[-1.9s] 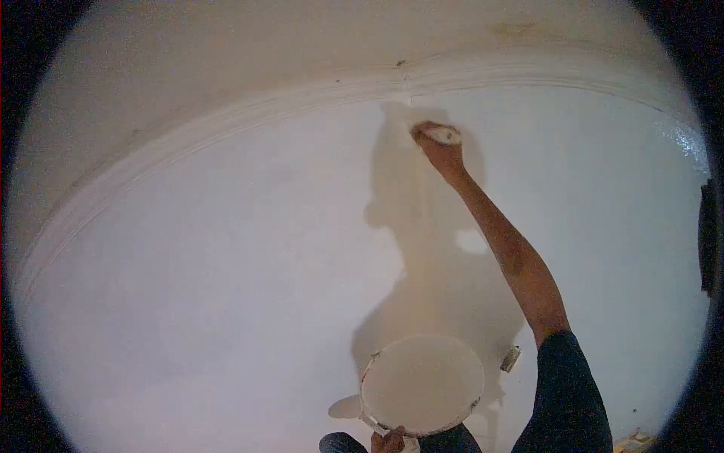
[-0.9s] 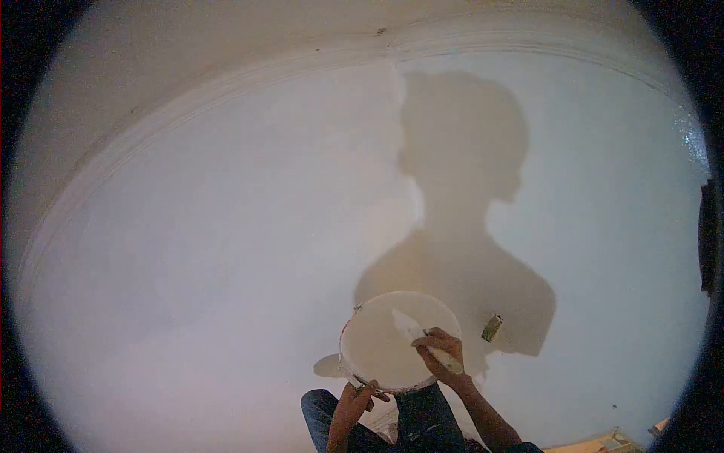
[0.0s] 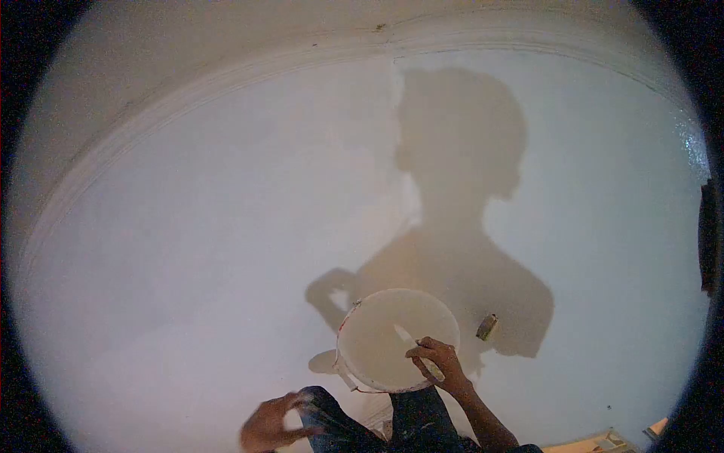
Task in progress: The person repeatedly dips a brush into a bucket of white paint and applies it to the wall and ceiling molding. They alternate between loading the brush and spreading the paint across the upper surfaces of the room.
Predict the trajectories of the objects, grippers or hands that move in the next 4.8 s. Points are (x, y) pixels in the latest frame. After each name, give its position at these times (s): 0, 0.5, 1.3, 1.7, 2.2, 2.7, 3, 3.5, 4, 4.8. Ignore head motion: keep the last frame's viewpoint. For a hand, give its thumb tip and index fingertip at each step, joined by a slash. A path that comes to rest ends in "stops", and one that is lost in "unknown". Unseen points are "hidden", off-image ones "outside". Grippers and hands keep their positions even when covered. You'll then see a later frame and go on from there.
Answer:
white paint bucket: (398, 340) (397, 339) (394, 338) (393, 340) (392, 346) (378, 346) (384, 336) (390, 337) (382, 340) (380, 336)
wide white paintbrush: (420, 350) (418, 353) (408, 357) (412, 358) (416, 365) (403, 366) (403, 355) (410, 355) (408, 360) (389, 323)
left hand: (324, 429)/(315, 405) (255, 430)/(251, 410) (335, 351)/(339, 352) (327, 346)/(333, 343) (335, 355)/(335, 358) (329, 357)/(335, 359) (330, 349)/(337, 347) (351, 351)/(350, 355) (333, 356)/(343, 360) (334, 356)/(344, 365)
right hand: (418, 359)/(413, 356) (417, 364)/(412, 358) (410, 371)/(402, 358) (411, 367)/(404, 362) (413, 370)/(408, 365) (401, 371)/(396, 366) (400, 359)/(397, 355) (408, 360)/(403, 357) (404, 364)/(400, 360) (382, 328)/(381, 325)

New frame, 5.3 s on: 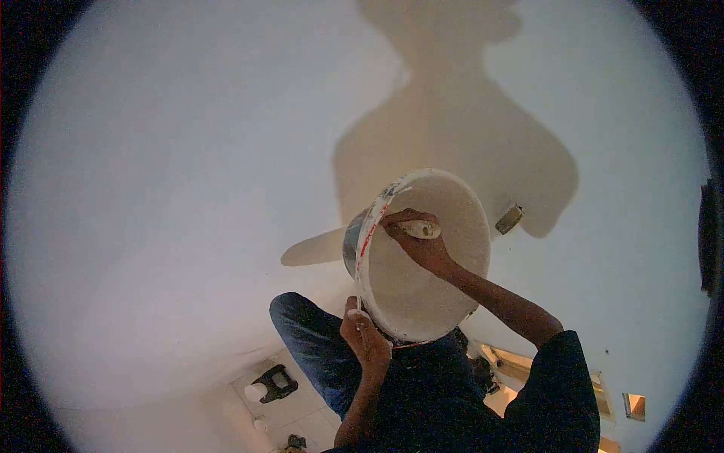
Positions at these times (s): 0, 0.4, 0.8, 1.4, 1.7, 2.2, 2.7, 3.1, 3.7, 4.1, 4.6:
white paint bucket: (417, 256) (419, 260) (412, 254) (396, 236) (395, 230) (395, 227) (391, 223) (400, 219) stops
wide white paintbrush: (407, 228) (412, 239) (443, 247) (459, 230) (461, 230) (467, 206) (495, 83) outside (517, 14) outside (497, 75)
left hand: (351, 309)/(367, 298) (340, 309)/(362, 294) (322, 293)/(353, 304) (319, 262)/(345, 270) (326, 250)/(344, 254) (327, 245)/(341, 248) (324, 248)/(335, 246) (336, 249)/(342, 247) stops
right hand: (389, 229)/(388, 225) (401, 240)/(394, 236) (455, 249)/(446, 242) (493, 230)/(474, 226) (494, 229)/(475, 226) (494, 213)/(484, 209) (508, 79)/(499, 75) outside (518, 4)/(516, 8) outside (499, 62)/(495, 64)

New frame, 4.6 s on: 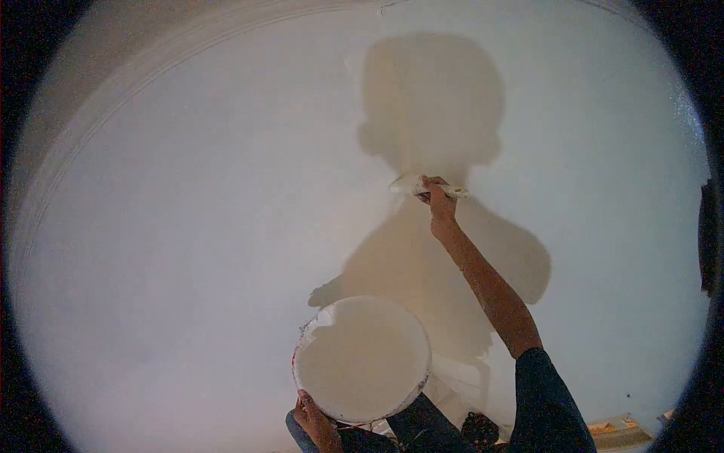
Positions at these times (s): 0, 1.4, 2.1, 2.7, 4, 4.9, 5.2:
white paint bucket: (361, 359) (361, 359) (360, 361) (360, 361) (330, 363) (341, 367) (350, 369)
wide white paintbrush: (427, 187) (418, 218) (392, 27) (411, 205) (329, 349) (357, 356) (397, 364)
right hand: (423, 173)/(422, 176) (421, 204)/(420, 208) (393, 14)/(396, 17) (411, 193)/(410, 197) (319, 352)/(321, 350) (372, 355)/(370, 356) (422, 375)/(420, 372)

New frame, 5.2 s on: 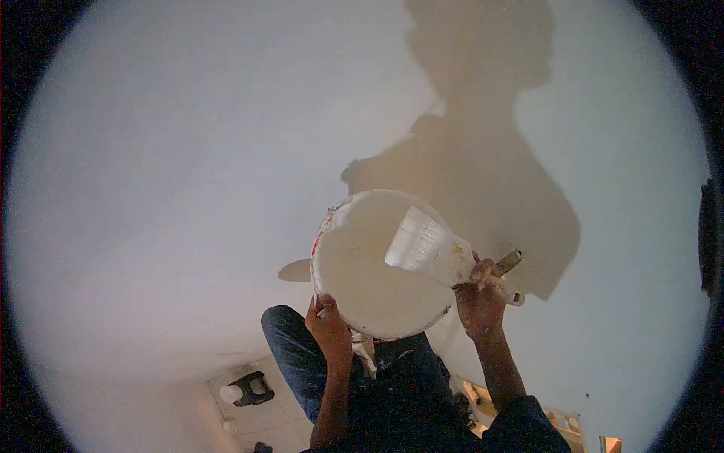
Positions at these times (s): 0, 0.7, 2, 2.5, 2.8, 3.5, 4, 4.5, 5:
white paint bucket: (384, 264) (394, 262) (395, 257) (401, 257) (398, 257) (397, 257) (401, 257) stops
wide white paintbrush: (450, 259) (476, 226) (487, 89) (530, 6) (475, 134) outside (495, 58) outside (488, 114)
right hand: (478, 275)/(473, 274) (501, 234)/(490, 227) (495, 73)/(490, 78) outside (476, 122)/(472, 128) outside (503, 47)/(491, 51) outside (491, 104)/(488, 114)

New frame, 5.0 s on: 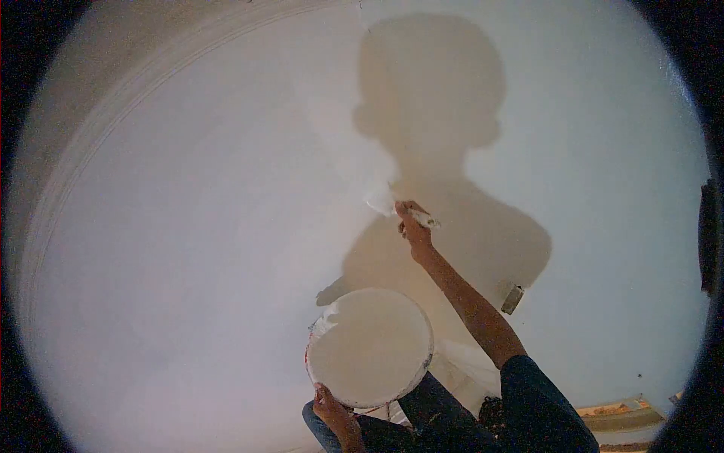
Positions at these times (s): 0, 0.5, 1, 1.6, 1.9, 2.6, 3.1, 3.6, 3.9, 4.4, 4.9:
white paint bucket: (370, 348) (369, 347) (369, 348) (367, 348) (368, 349) (369, 348) (368, 349) (363, 354) (356, 353) (353, 355) (346, 357)
wide white paintbrush: (399, 210) (380, 159) (425, 233) (395, 84) (414, 183) (389, 54) (407, 211) (423, 266) (379, 345) (358, 337) (333, 356)
left hand: (319, 387)/(332, 382) (318, 385)/(329, 382) (320, 384)/(326, 385) (316, 386)/(327, 382) (314, 387)/(325, 384) (317, 384)/(326, 384) (318, 384)/(321, 388) (324, 392)/(324, 390) (324, 391)/(325, 386) (324, 394)/(325, 391) (322, 399)/(318, 390)
right hand: (397, 200)/(400, 208) (384, 159)/(382, 166) (428, 227)/(427, 234) (395, 74)/(390, 80) (415, 180)/(411, 184) (385, 47)/(380, 48) (409, 210)/(406, 214) (433, 271)/(433, 274) (376, 341)/(383, 348) (351, 338)/(354, 336) (322, 358)/(323, 359)

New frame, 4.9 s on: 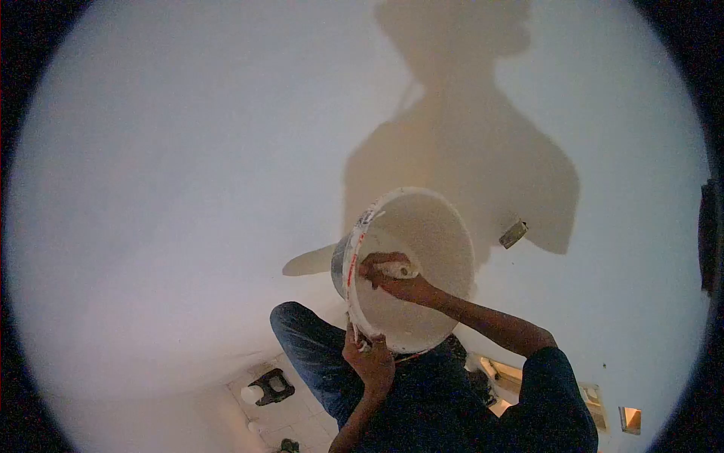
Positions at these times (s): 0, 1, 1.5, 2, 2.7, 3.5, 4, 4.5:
white paint bucket: (405, 270) (411, 269) (411, 267) (422, 266) (425, 259) (430, 258) stops
wide white paintbrush: (381, 268) (462, 254) (467, 251) (480, 232) outside outside (495, 116) (502, 11)
left hand: (373, 328)/(362, 316) (373, 317)/(369, 316) (375, 315)/(372, 315) (384, 312)/(379, 310) (382, 309)/(383, 312) (386, 312)/(387, 317) (388, 308)/(389, 311) (384, 307)/(387, 308)
right hand: (368, 270)/(365, 272) (500, 267)/(487, 266) (500, 243)/(484, 249) (502, 235)/(494, 227) outside outside (498, 105)/(489, 111) outside/(494, 1)

